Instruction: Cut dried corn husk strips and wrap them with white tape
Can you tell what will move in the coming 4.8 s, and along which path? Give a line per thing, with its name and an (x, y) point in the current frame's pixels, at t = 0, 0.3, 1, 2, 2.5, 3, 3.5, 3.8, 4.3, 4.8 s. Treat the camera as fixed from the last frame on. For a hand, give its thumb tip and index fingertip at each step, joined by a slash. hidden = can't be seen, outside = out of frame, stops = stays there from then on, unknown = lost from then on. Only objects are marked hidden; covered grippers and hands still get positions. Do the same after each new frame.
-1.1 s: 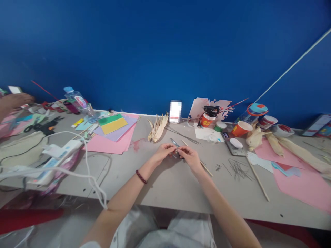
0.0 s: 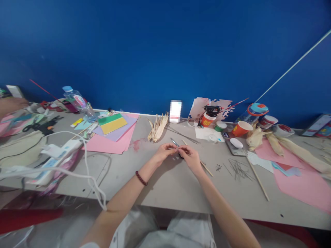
left hand: (179, 151)/(177, 149) (179, 151)/(177, 149) (177, 150)/(176, 149) (179, 151)/(177, 145) (179, 150)/(177, 145) (179, 150)/(176, 144) (176, 146)/(174, 143) stops
right hand: (179, 150)/(178, 149) (179, 150)/(178, 150) (181, 151)/(176, 150) (181, 149)/(180, 151) (181, 149)/(180, 151) (181, 149)/(180, 150) (180, 151)/(179, 147) (180, 150)/(180, 146) (180, 150)/(179, 147) (181, 149)/(181, 142)

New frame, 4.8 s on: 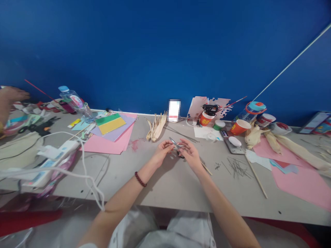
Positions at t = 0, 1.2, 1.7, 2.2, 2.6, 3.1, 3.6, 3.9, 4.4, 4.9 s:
right hand: (180, 149)/(179, 141) (180, 148)/(179, 149) (178, 151)/(178, 147) (176, 151)/(176, 149) (177, 151)/(176, 149) (179, 150)/(178, 149) (180, 150)/(177, 150) (180, 150)/(179, 148) stops

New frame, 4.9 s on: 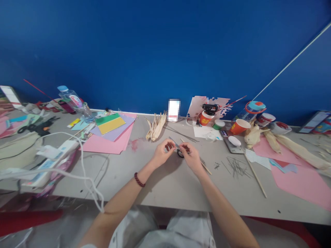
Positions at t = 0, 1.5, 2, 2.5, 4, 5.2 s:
roll of white tape: (190, 121) (190, 121) (190, 121) (190, 121) (180, 137) (181, 147)
small thin corn husk strip: (177, 147) (168, 144) (168, 143) (168, 143) hidden hidden
left hand: (175, 148)/(175, 146) (169, 145)/(169, 144) (169, 145)/(168, 143) (168, 145)/(168, 143) (172, 145)/(174, 135) (176, 161)/(178, 153)
right hand: (181, 147)/(179, 147) (180, 132)/(179, 131) (176, 140)/(176, 142) (184, 136)/(181, 136) (186, 147)/(183, 146) (190, 147)/(188, 137)

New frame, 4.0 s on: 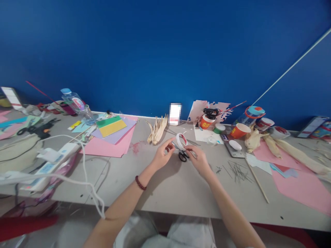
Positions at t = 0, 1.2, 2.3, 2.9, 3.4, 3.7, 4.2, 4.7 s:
black-handled scissors: (181, 154) (181, 154) (181, 154) (187, 153) (190, 148) (188, 148) stops
roll of white tape: (182, 141) (183, 151) (180, 145) (167, 134) (172, 137) stops
left hand: (173, 149)/(175, 139) (178, 164)/(179, 156) (176, 160)/(177, 151) (167, 147)/(165, 138) (170, 149)/(168, 141) stops
right hand: (187, 151)/(184, 150) (191, 151)/(189, 141) (191, 152)/(189, 149) (187, 156)/(187, 154) (187, 155)/(190, 150) stops

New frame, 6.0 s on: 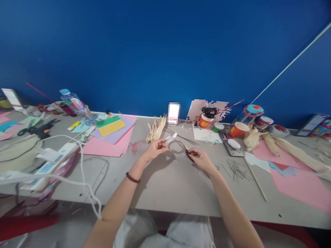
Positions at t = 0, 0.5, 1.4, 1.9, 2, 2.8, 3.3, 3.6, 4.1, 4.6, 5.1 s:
black-handled scissors: (187, 151) (187, 151) (187, 152) (188, 152) (188, 152) (186, 152) (196, 145) (193, 148) (188, 151) (192, 150) (191, 151)
right hand: (187, 155)/(186, 155) (186, 154)/(186, 157) (186, 155)/(187, 157) (186, 155)/(188, 157) (186, 154)/(188, 157) (186, 156)/(189, 150) (193, 150)/(197, 148) (195, 152)/(195, 153) (191, 155)/(192, 153) (194, 153)/(195, 152) (193, 149)/(191, 146)

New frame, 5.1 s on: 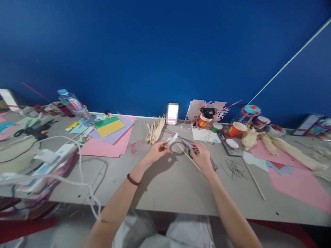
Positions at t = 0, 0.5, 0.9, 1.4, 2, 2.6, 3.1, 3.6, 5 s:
roll of white tape: (172, 140) (178, 146) (179, 145) (179, 150) (178, 143) (182, 150) (188, 131) stops
small thin corn husk strip: hidden (175, 157) (177, 160) (177, 161) (175, 156) (174, 157) (164, 143) (161, 140) (173, 150)
left hand: (171, 152)/(171, 144) (177, 158)/(178, 150) (177, 158)/(178, 152) (178, 161)/(180, 154) (176, 157)/(176, 150) (176, 158)/(178, 148) (167, 145)/(166, 139) (164, 141)/(160, 136) (172, 148)/(168, 140)
right hand: (192, 149)/(191, 146) (184, 150)/(182, 146) (186, 149)/(184, 149) (187, 150)/(184, 151) (196, 145)/(195, 142) (191, 152)/(189, 142) (190, 134)/(188, 128) (185, 137)/(185, 138) (175, 152)/(175, 152)

